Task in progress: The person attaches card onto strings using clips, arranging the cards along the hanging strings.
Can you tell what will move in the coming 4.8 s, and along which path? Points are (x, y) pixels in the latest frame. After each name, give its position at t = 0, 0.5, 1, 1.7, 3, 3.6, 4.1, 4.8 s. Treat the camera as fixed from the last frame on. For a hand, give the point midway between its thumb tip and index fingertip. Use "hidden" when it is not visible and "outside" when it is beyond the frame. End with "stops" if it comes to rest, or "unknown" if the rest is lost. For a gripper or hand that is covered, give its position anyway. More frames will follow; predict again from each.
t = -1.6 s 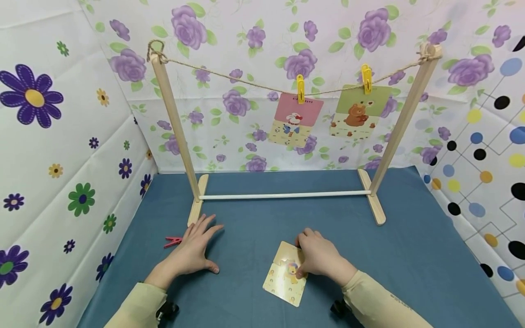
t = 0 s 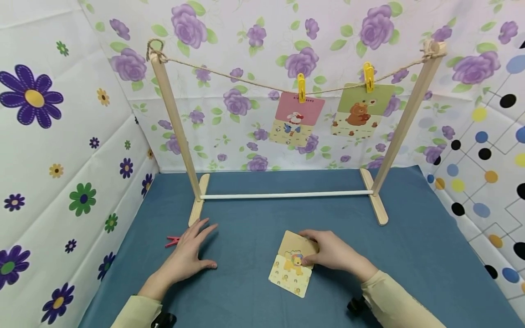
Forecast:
yellow lion card: (294, 263) (291, 255) (292, 244) (293, 243) (294, 233) stops
red clothespin: (173, 241) (173, 241) (173, 241) (175, 240) (176, 237) (176, 231) (176, 228) (181, 224)
left hand: (216, 242) (206, 236) (185, 232) (172, 239) (171, 238) (172, 231) (171, 228) (175, 224)

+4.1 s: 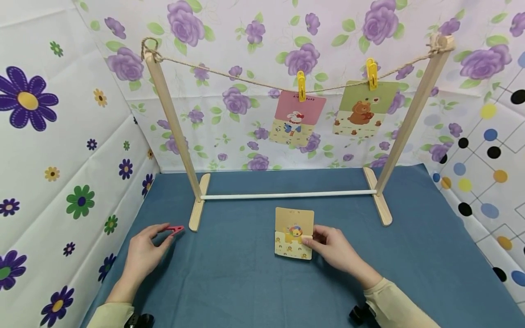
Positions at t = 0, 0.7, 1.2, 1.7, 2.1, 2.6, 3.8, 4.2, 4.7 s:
red clothespin: (175, 230) (180, 226) (183, 225) (184, 225) (187, 226) (191, 228) (194, 229) (194, 229) (195, 217)
left hand: (171, 229) (175, 225) (178, 221) (177, 222) (180, 223) (183, 225) (186, 225) (186, 224) (186, 212)

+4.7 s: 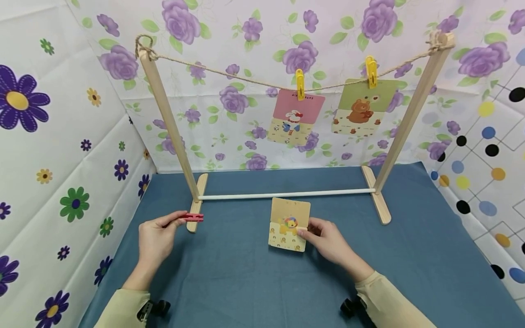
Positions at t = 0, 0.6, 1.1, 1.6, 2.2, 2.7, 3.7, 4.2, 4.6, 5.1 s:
yellow lion card: (289, 224) (277, 201) (270, 182) (265, 164) (262, 157) (260, 153) (245, 137) (241, 128) (238, 123) (235, 120)
red clothespin: (193, 218) (197, 189) (208, 169) (221, 151) (221, 138) (221, 131) (215, 94) (215, 71) (218, 65) (220, 64)
left hand: (184, 213) (188, 184) (199, 164) (208, 143) (210, 130) (208, 121) (202, 82) (206, 60) (205, 52) (212, 53)
right hand: (294, 229) (285, 207) (276, 189) (270, 172) (268, 166) (268, 164) (254, 149) (251, 141) (247, 137) (244, 134)

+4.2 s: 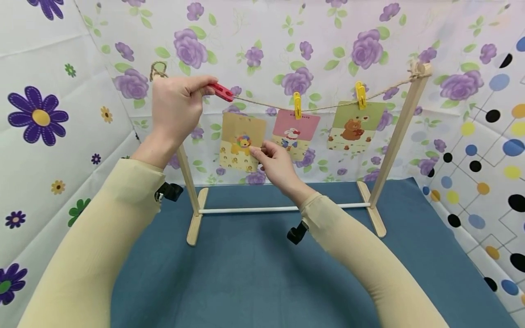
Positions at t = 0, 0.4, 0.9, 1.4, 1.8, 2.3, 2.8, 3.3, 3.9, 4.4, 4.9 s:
yellow lion card: (243, 142) (240, 138) (238, 135) (236, 136) (235, 136) stops
red clothespin: (222, 92) (224, 86) (226, 85) (225, 89) (224, 90) (224, 93) (225, 97) (225, 101) (227, 104) stops
left hand: (215, 83) (213, 75) (220, 76) (218, 80) (215, 81) (212, 82) (217, 87) (216, 90) (221, 96) (221, 97) (220, 101)
right hand: (252, 154) (249, 150) (246, 148) (242, 146) (242, 145) (241, 143) (240, 142) stops

